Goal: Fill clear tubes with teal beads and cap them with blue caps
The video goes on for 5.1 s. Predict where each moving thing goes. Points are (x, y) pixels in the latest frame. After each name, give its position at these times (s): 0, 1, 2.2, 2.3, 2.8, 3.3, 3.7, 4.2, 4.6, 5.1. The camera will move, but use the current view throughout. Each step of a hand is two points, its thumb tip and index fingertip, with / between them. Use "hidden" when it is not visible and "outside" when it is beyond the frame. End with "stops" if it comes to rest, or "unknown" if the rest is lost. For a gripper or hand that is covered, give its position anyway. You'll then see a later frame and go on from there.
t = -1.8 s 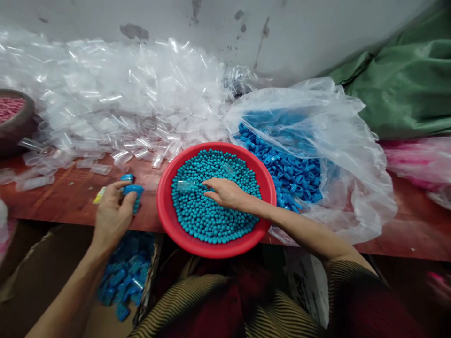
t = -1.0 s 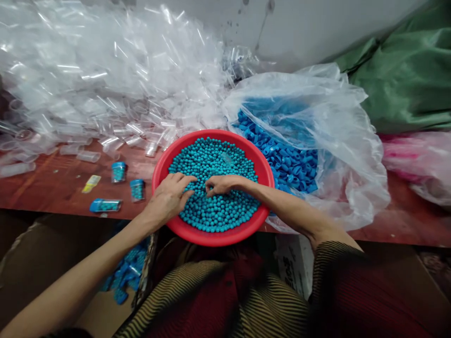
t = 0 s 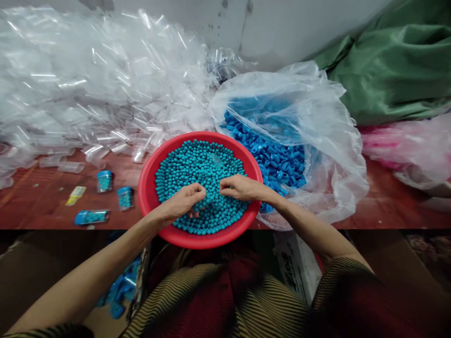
clear plastic tube: (201, 200) (203, 193) (199, 193) (200, 195) (196, 192) (194, 194) (193, 192) (199, 196) (201, 199) (196, 195)
blue plastic cap: hidden (207, 185) (202, 185) (203, 187) (198, 183) (196, 185) (196, 183) (199, 186) (199, 189) (197, 182)
left hand: (210, 192)/(205, 196) (208, 193)/(205, 184) (205, 191)/(206, 180) (206, 191)/(207, 180) (200, 186)/(200, 176) (203, 187)/(201, 180) (200, 187)/(199, 178) (207, 192)/(206, 178) (210, 192)/(207, 188) (200, 186)/(199, 176)
right hand: (222, 192)/(222, 196) (211, 190)/(204, 185) (208, 189)/(209, 196) (208, 190)/(209, 195) (205, 188)/(199, 184) (204, 191)/(198, 192) (208, 189)/(203, 182) (192, 213)/(196, 176) (196, 214)/(195, 176) (206, 211)/(206, 167)

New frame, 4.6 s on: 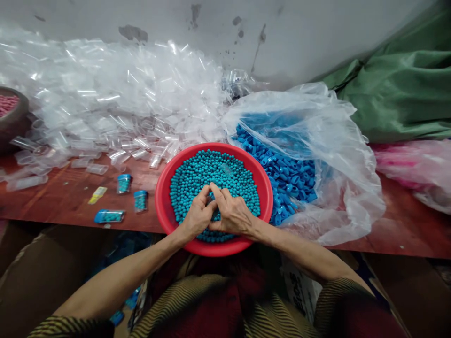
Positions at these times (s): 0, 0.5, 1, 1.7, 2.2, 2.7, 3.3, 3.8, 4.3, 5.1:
clear plastic tube: (214, 206) (210, 201) (192, 198) (204, 203) (158, 189) (130, 197) (129, 201) stops
blue plastic cap: (212, 195) (211, 189) (192, 185) (205, 193) (161, 182) (133, 192) stops
clear plastic tube: hidden hidden hidden hidden hidden (232, 185) (220, 195) (222, 199) (216, 204) (213, 202)
left hand: (223, 199)/(219, 195) (215, 193)/(213, 183) (196, 187)/(193, 176) (211, 199)/(205, 188) (170, 189)/(163, 176) (137, 191)/(130, 183) (210, 198)/(215, 190) (224, 204)/(226, 199) (225, 207)/(217, 206) (222, 205)/(220, 199)
right hand: (207, 220)/(209, 183) (218, 218)/(220, 175) (199, 219)/(199, 171) (202, 221)/(199, 188) (224, 175)/(216, 166) (230, 189)/(232, 185) (232, 202)/(228, 191) (226, 205)/(219, 198) (272, 182)/(271, 179) (247, 189)/(243, 187)

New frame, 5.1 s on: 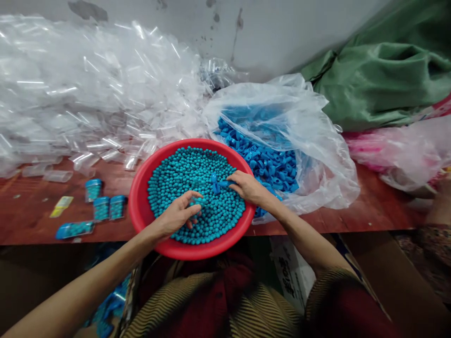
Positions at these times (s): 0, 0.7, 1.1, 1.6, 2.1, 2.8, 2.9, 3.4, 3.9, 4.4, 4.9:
clear plastic tube: (195, 204) (194, 204) (199, 203) (196, 201) (194, 203) (194, 199) (193, 200) (192, 202) (190, 203) (96, 203) (113, 210)
blue plastic cap: (224, 184) (207, 191) (202, 195) (198, 193) (195, 194) (195, 189) (194, 190) (190, 192) (187, 192) (152, 196) (114, 201)
blue plastic cap: (215, 183) (212, 181) (209, 180) (209, 180) (209, 180) (209, 180) (209, 180) (209, 180) (209, 180) (209, 185) (208, 189)
left hand: (205, 205)/(203, 199) (203, 205)/(201, 197) (204, 206)/(202, 196) (202, 204)/(201, 186) (199, 199)/(198, 190) (200, 196)/(193, 186) (200, 196)/(195, 183) (198, 195)/(197, 187) (195, 193)/(192, 190) (113, 191)/(108, 177) (199, 186)/(199, 180)
right hand: (231, 186)/(227, 184) (209, 193)/(202, 188) (206, 198)/(198, 194) (205, 199)/(196, 194) (204, 203)/(193, 194) (199, 194)/(194, 188) (196, 200)/(193, 188) (188, 220)/(186, 182) (183, 217)/(181, 187) (218, 184)/(210, 183) (216, 195)/(217, 193)

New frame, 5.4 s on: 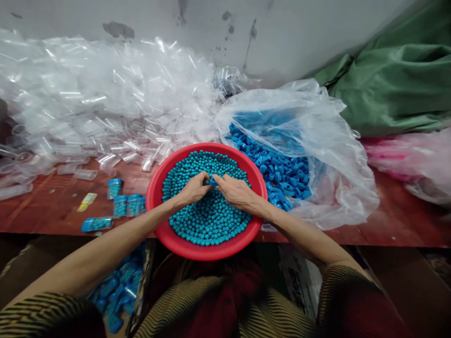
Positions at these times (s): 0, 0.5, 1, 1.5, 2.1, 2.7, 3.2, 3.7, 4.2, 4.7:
clear plastic tube: (208, 187) (209, 193) (208, 196) (211, 196) (209, 199) (210, 202) (210, 203) (163, 193) (148, 204) hidden
blue plastic cap: (212, 182) (212, 185) (212, 187) (214, 188) (211, 190) (209, 192) (208, 193) (155, 187) (145, 200) hidden
left hand: (212, 188)/(209, 185) (216, 192)/(209, 187) (218, 195)/(213, 186) (219, 194)/(217, 179) (218, 197)/(214, 188) (218, 195)/(217, 187) (218, 197)/(216, 190) (167, 189)/(166, 181) (155, 202)/(151, 192) (105, 227)/(84, 221)
right hand: (221, 187)/(215, 178) (221, 189)/(216, 188) (218, 190)/(216, 192) (220, 191)/(216, 194) (222, 194)/(216, 184) (204, 218)/(205, 180) (205, 220)/(208, 178) (212, 209)/(214, 178) (214, 213)/(207, 199) (214, 215)/(208, 203)

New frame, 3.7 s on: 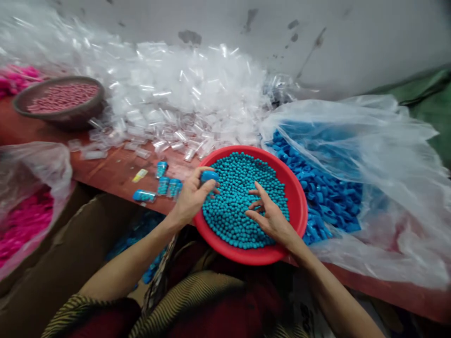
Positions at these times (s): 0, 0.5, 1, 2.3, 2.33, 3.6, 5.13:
clear bead tube with blue cap: (161, 170) (161, 170) (161, 170) (98, 232) (99, 235) hidden hidden
clear plastic tube: (208, 183) (183, 189) hidden hidden hidden hidden hidden
blue plastic cap: (209, 176) (185, 185) hidden hidden hidden hidden hidden
left hand: (213, 181)/(211, 172) (189, 190)/(187, 179) (149, 200)/(135, 190) (97, 229)/(104, 225) (96, 231)/(104, 229) (159, 231)/(156, 227) (146, 229)/(150, 224)
right hand: (245, 210)/(252, 180) (244, 215)/(239, 199) (245, 217)/(239, 204) (248, 217)/(246, 204) (248, 218)/(247, 204) (161, 219)/(145, 199) (154, 219)/(142, 204)

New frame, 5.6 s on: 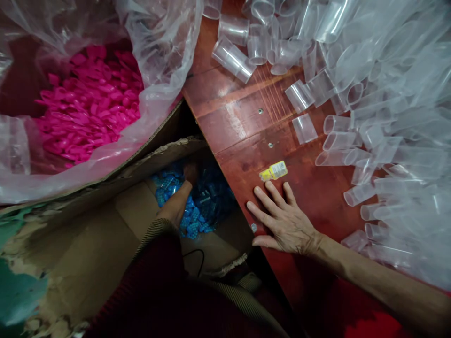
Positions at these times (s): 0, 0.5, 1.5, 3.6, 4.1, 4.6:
left hand: (203, 170)/(201, 165) (206, 162)/(203, 157) (186, 224)/(184, 217) outside outside outside
right hand: (253, 244)/(244, 204) (253, 245)/(244, 205) (253, 238)/(246, 196) outside outside outside

